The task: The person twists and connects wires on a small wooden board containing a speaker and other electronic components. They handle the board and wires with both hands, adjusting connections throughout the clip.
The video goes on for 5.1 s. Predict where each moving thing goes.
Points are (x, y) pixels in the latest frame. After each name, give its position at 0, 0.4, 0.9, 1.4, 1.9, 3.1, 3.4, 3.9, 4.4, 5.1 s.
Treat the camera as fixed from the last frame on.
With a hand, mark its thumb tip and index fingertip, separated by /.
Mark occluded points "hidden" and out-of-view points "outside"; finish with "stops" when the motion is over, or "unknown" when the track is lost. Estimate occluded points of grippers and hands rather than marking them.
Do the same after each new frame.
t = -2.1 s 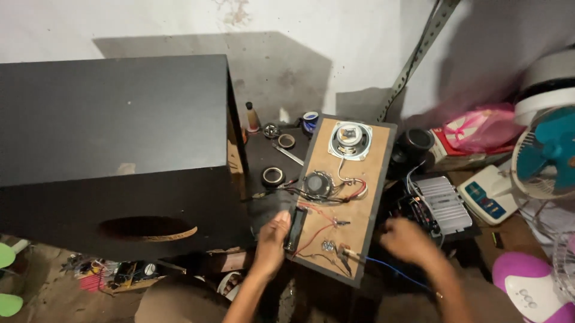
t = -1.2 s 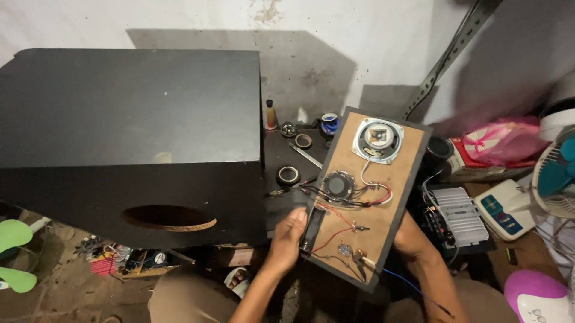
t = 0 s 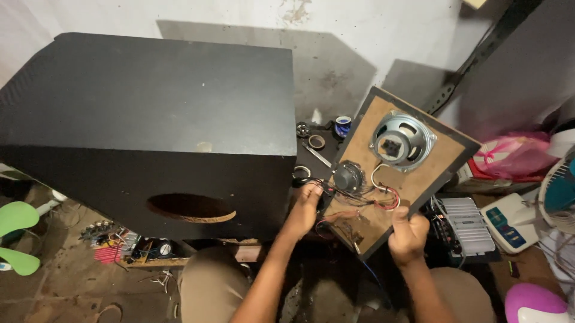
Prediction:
wooden board with speakers and wiring: (385, 175) (383, 169) (378, 170) (381, 167) (379, 164) (376, 164) (368, 165) (365, 163) (367, 162) (361, 163)
left hand: (318, 185)/(323, 187) (317, 187)/(313, 164) (313, 193)/(324, 193) (328, 190)/(333, 190) (336, 194)/(334, 193) (348, 202)/(341, 192) (346, 200)/(335, 190) (335, 199)/(329, 192) (369, 227)/(330, 192) (342, 224)/(333, 206)
right hand: (402, 208)/(388, 226) (393, 205)/(382, 213) (374, 208)/(379, 195) (373, 206)/(365, 204) (370, 205)/(364, 198) (362, 202)/(361, 193) (358, 205)/(355, 195) (343, 211)/(347, 195) (360, 208)/(354, 196) (352, 208)/(347, 194)

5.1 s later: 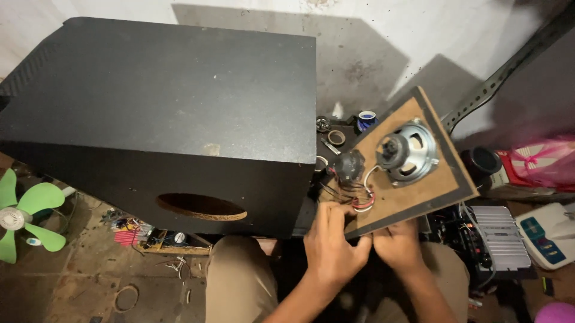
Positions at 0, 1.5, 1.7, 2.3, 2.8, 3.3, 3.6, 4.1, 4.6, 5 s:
wooden board with speakers and wiring: (388, 169) (391, 187) (389, 188) (381, 194) stops
red wire with metal terminal: hidden hidden hidden hidden (314, 234) (331, 225) (364, 201) (364, 210) hidden hidden
left hand: (361, 233)/(352, 214) (320, 231)/(319, 235) (278, 232)/(275, 236) (287, 242)/(296, 244) (331, 263)/(329, 259) (332, 238)/(338, 233) (367, 206)/(364, 215) (365, 217)/(356, 231) (360, 214)/(354, 225) (353, 215)/(346, 202)
right hand: (373, 214)/(368, 199) (416, 197)/(406, 182) (414, 195)/(402, 181) (410, 197)/(402, 188) (417, 213)/(413, 208) (425, 223)/(420, 209) (373, 197)/(344, 187) (324, 177)/(297, 177) (303, 186)/(285, 176) (275, 181)/(275, 175)

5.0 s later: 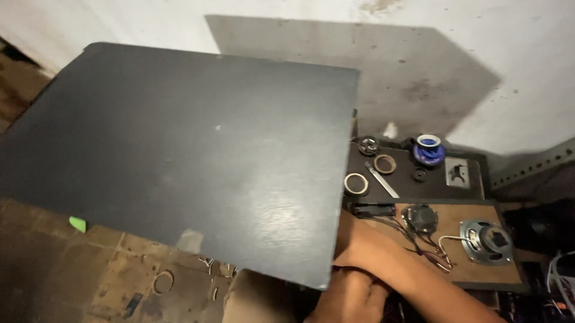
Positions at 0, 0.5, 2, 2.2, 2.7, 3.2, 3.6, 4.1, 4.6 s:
speaker cabinet leads with clear connectors: hidden hidden (357, 223) (354, 214) (358, 209) (359, 210) (361, 213) (361, 220) (359, 218)
left hand: (384, 282)/(377, 256) (378, 284)/(379, 280) (364, 221)/(352, 194) (338, 213)/(351, 202) (344, 208)/(356, 203) (349, 213)/(356, 207) (350, 215)/(359, 207) (353, 221)/(360, 214) (348, 221)/(369, 234)
right hand: (292, 226)/(293, 219) (304, 244)/(293, 224) (378, 226)/(353, 220) (376, 226)/(356, 218) (394, 222)/(379, 208) (390, 216)/(380, 203) (380, 219)/(374, 206) (375, 221)/(368, 221) (373, 218)/(370, 223)

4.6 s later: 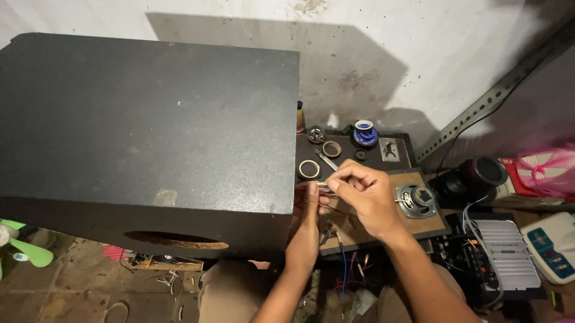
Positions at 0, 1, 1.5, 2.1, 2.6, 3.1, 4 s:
red wire with metal terminal: hidden (342, 201) (343, 203) (344, 196) (344, 193) (342, 191) (356, 177)
left hand: (310, 188)/(329, 200) (310, 187)/(331, 203) (311, 187)/(326, 198) (310, 186)/(326, 195) (311, 178)/(324, 191) (315, 177)/(325, 190) (316, 176)/(326, 182)
right hand: (330, 182)/(328, 186) (353, 160)/(344, 178) (344, 173)/(331, 168) (338, 182)/(335, 176) (341, 181)/(341, 168) (335, 176)/(334, 171) (365, 157)/(351, 156)

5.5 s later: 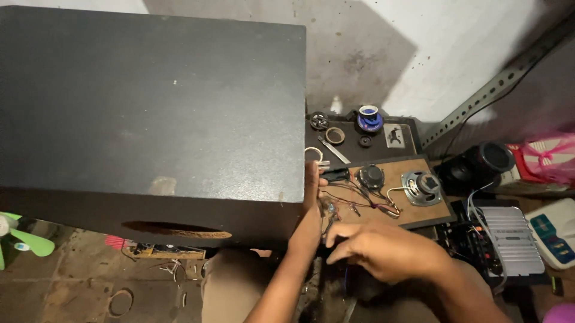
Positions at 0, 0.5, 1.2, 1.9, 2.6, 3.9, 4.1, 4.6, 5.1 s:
blue wire with metal terminal: (347, 275) (335, 257) (344, 183) (351, 192) (354, 194) (351, 198) stops
red wire with metal terminal: hidden hidden (376, 176) (360, 216) stops
left hand: (312, 166)/(324, 168) (314, 170)/(327, 180) (315, 172)/(318, 174) (318, 164)/(318, 161) (314, 159)/(325, 162) (326, 167)/(326, 172) (324, 149)/(325, 158) (318, 175)/(316, 186) (318, 166)/(317, 173)
right hand: (350, 255)/(327, 267) (339, 249)/(331, 251) (339, 175)/(338, 160) (343, 177)/(339, 176) stops

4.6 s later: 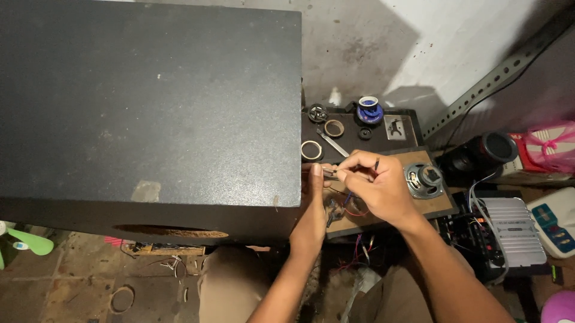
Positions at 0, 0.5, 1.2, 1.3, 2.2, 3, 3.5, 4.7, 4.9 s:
left hand: (318, 172)/(316, 181) (317, 162)/(316, 168) (319, 158)/(320, 167) (322, 151)/(320, 165) (318, 168)/(315, 168) (314, 157)/(319, 158) (316, 162)/(332, 163) (321, 157)/(315, 161) (321, 164)/(326, 172)

